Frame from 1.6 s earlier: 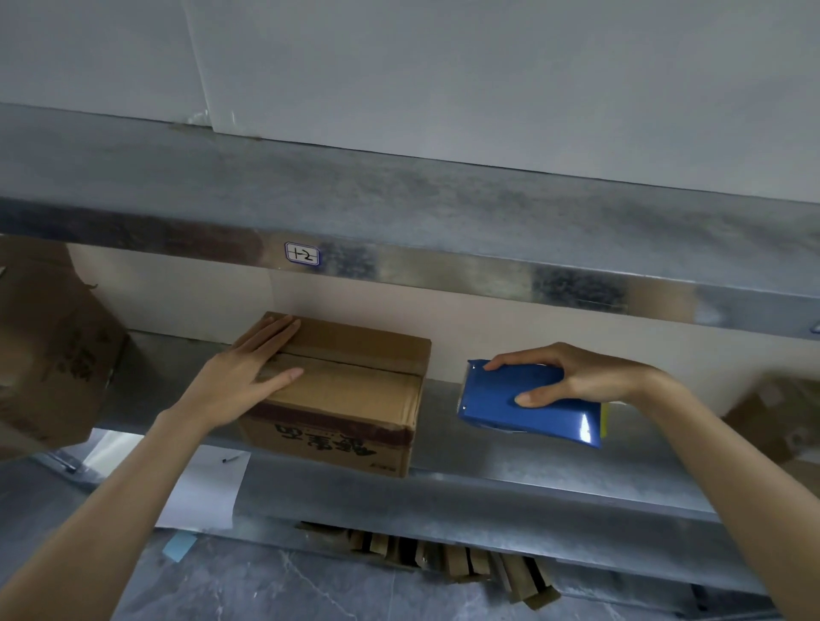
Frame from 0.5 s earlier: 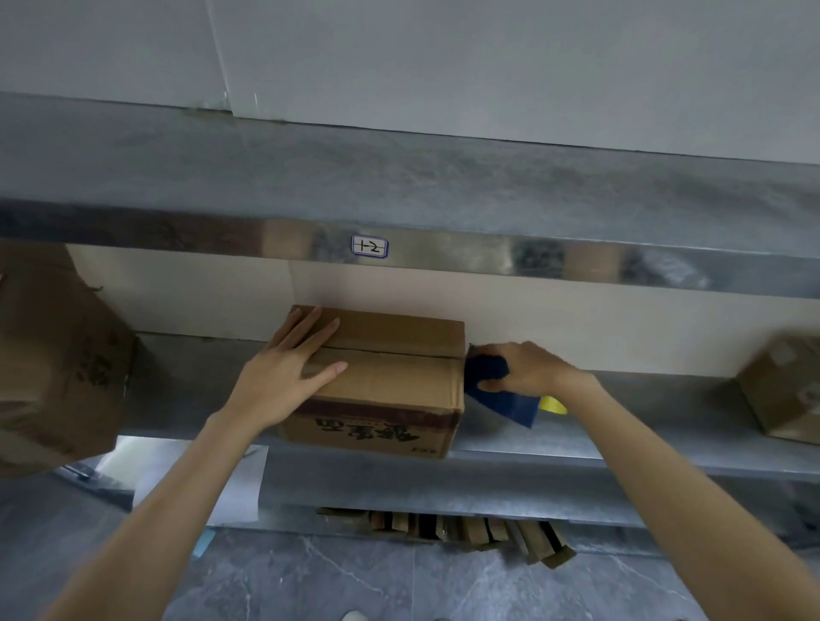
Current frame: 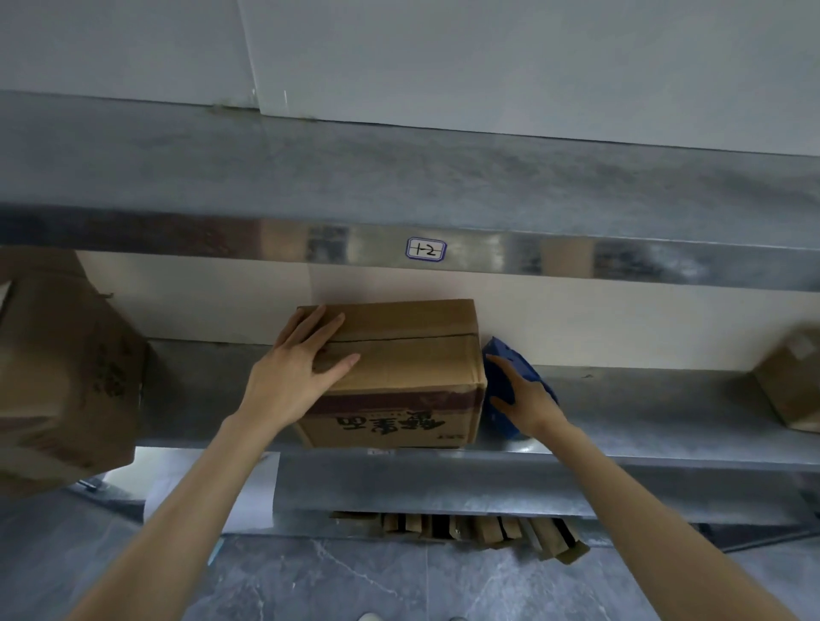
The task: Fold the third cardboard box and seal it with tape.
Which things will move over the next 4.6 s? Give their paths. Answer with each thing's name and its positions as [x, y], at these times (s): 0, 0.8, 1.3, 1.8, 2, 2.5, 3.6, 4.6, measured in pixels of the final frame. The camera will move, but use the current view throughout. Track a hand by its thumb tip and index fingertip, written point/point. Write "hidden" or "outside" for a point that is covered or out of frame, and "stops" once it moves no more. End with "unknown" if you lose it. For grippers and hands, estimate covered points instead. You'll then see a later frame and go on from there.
left hand: [357, 354]/[343, 309] [369, 359]/[354, 316] [374, 369]/[352, 322] [365, 379]/[376, 325] [366, 377]/[372, 321] [366, 379]/[350, 312] [360, 366]/[347, 315] [353, 372]/[351, 323]
right hand: [492, 398]/[491, 355] [489, 401]/[505, 350] [462, 332]/[468, 299] [404, 372]/[386, 339] [406, 366]/[393, 331] [433, 346]/[441, 303] [440, 345]/[437, 315] [427, 351]/[418, 323]

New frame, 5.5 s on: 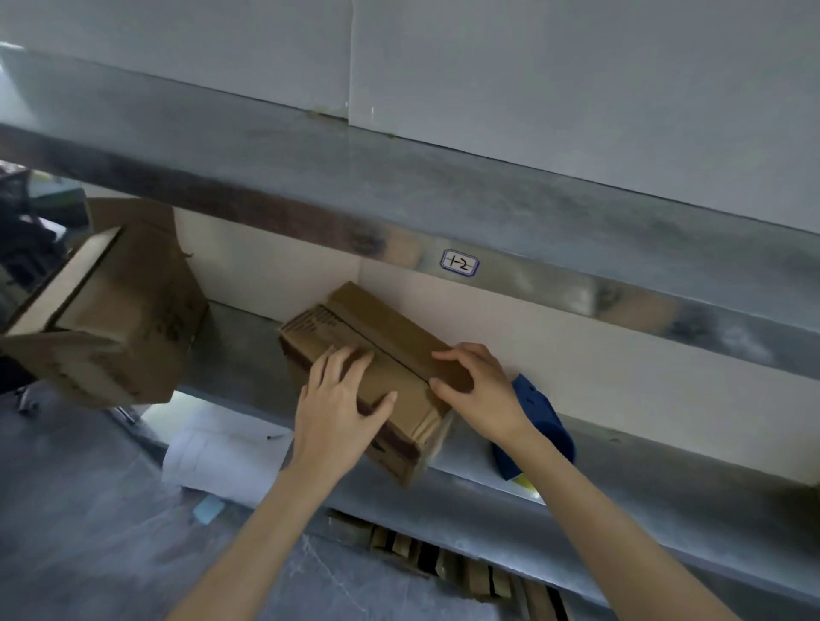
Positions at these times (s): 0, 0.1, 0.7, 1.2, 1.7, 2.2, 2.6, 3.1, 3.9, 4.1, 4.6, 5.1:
closed brown cardboard box with dark red stripe: [374, 376] [377, 380] [396, 390] [396, 390] [396, 390] [397, 389] [393, 395] [393, 407] [417, 431] stops
blue tape dispenser: [537, 429] [537, 429] [537, 429] [534, 432] [532, 428] [531, 429] [539, 428] [540, 410] [489, 486] [491, 492] [496, 509] [491, 506]
left hand: [392, 391]/[369, 358] [398, 396]/[371, 357] [390, 400]/[355, 362] [399, 435]/[360, 396] [410, 437]/[379, 398] [434, 450]/[397, 401] [409, 453]/[387, 400] [418, 449]/[393, 402] [394, 441]/[428, 407] [389, 444]/[427, 428] [392, 462]/[428, 434] [386, 450]/[424, 429]
right hand: [433, 377]/[433, 353] [432, 379]/[434, 357] [466, 395]/[454, 364] [506, 447]/[516, 405] [514, 452]/[508, 396] [519, 443]/[509, 397] [531, 453]/[510, 408] [526, 435]/[515, 384] [480, 516]/[452, 467] [484, 522]/[454, 475] [490, 539]/[460, 489] [489, 536]/[456, 488]

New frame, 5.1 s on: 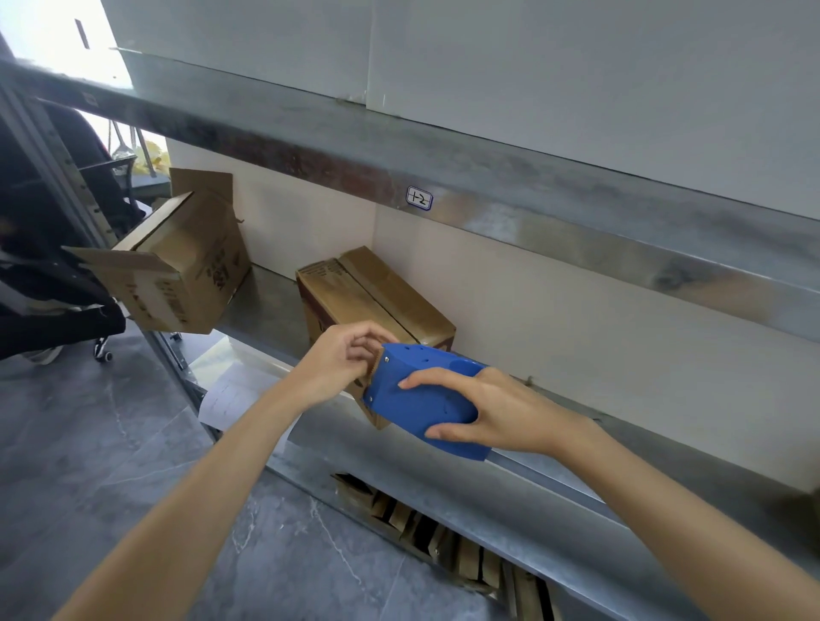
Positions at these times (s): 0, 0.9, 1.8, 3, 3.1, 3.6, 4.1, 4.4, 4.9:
closed brown cardboard box with dark red stripe: [373, 320] [373, 320] [373, 320] [379, 327] [380, 327] [381, 326] [356, 332] [353, 333] [365, 330]
blue tape dispenser: [430, 398] [508, 393] [514, 393] [510, 388] [510, 387] [505, 379] [458, 374] [451, 370] [489, 366]
left hand: [363, 365]/[394, 348] [348, 360]/[356, 339] [369, 363]/[382, 339] [363, 361]/[373, 347] [368, 367]/[374, 345] [402, 384]/[377, 345] [345, 396]/[332, 346] [340, 393]/[327, 346] [344, 389]/[335, 339]
right hand: [426, 424]/[404, 381] [501, 414]/[481, 372] [507, 415]/[487, 375] [497, 404]/[479, 365] [498, 403]/[479, 365] [488, 401]/[473, 357] [449, 396]/[420, 361] [445, 392]/[415, 357] [489, 386]/[459, 352]

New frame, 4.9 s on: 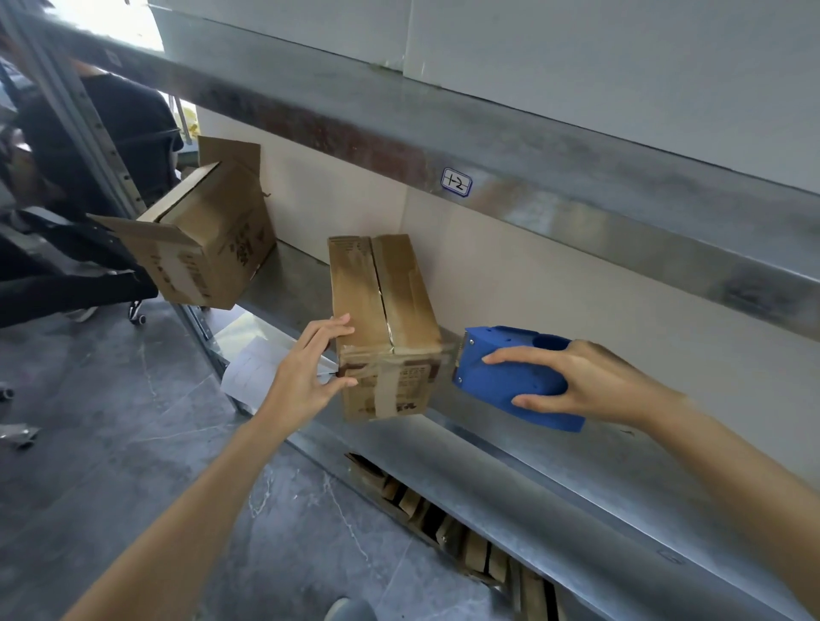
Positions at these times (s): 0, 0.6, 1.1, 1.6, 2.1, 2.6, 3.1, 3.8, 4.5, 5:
blue tape dispenser: [519, 375] [533, 368] [493, 356] [486, 339] [501, 367] [501, 370] [497, 369] [508, 366] stops
left hand: [360, 382]/[354, 329] [356, 385]/[350, 331] [357, 385]/[351, 331] [361, 383]/[353, 330] [364, 383]/[356, 329] [365, 383]/[354, 330] [365, 382]/[355, 329] [366, 368]/[357, 331] [388, 356]/[357, 330] [360, 347]/[361, 329]
right hand: [516, 395]/[487, 356] [523, 380]/[499, 341] [473, 363]/[457, 324] [459, 350]/[442, 314] [484, 380]/[483, 340] [481, 382]/[489, 335] [483, 383]/[495, 331] [420, 356]/[418, 318] [401, 359]/[416, 320] [424, 338]/[421, 325]

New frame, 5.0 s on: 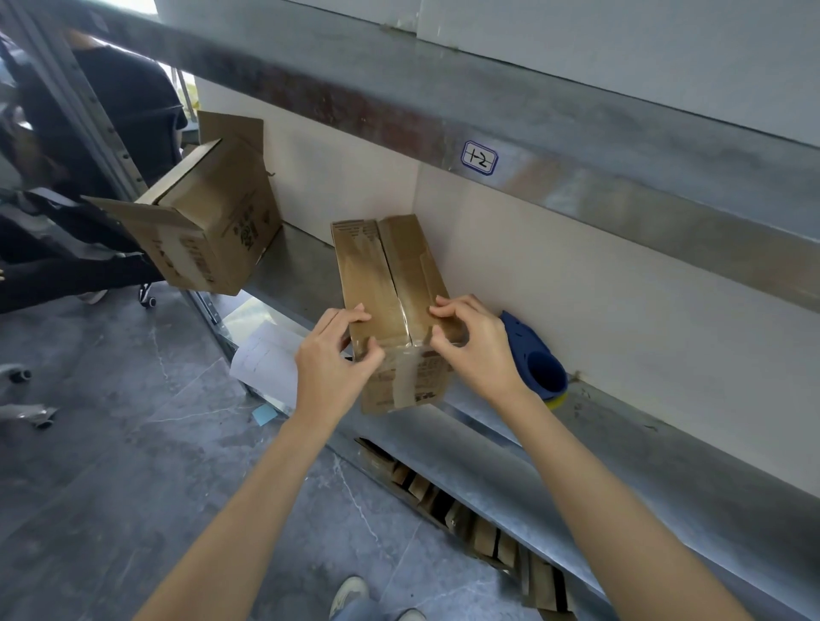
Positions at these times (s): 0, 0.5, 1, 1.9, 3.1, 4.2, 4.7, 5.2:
left hand: [371, 340]/[372, 320] [405, 337]/[375, 314] [364, 339]/[372, 310] [349, 343]/[371, 313] [378, 347]/[369, 314] [392, 342]/[372, 312] [373, 358]/[368, 313] [373, 368]/[365, 318]
right hand: [438, 329]/[435, 315] [413, 331]/[431, 312] [444, 323]/[433, 308] [458, 326]/[433, 310] [432, 345]/[431, 309] [404, 331]/[433, 309] [427, 358]/[428, 312] [444, 360]/[428, 310]

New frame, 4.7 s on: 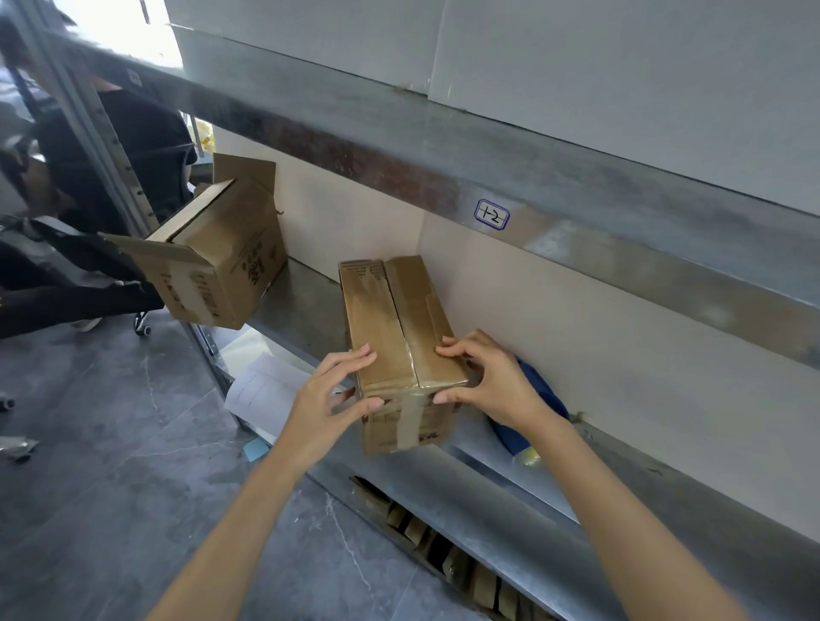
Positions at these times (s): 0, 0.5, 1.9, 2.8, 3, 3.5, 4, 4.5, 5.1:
closed brown cardboard box with dark red stripe: [401, 353] [398, 355] [345, 329] [369, 327] [380, 329] [386, 324] [390, 324] [389, 330] [408, 343]
left hand: [381, 399]/[377, 353] [380, 409]/[374, 359] [294, 339]/[297, 305] [321, 302]/[310, 274] [348, 299]/[337, 266] [355, 288]/[353, 264] [423, 330]/[425, 311] [406, 335]/[409, 306] [421, 372]/[409, 343]
right hand: [434, 400]/[435, 352] [451, 401]/[435, 351] [312, 371]/[334, 333] [417, 363]/[429, 325] [419, 367]/[436, 331] [410, 373]/[436, 323] [408, 381]/[441, 324] [432, 383]/[443, 329] [483, 398]/[490, 350]

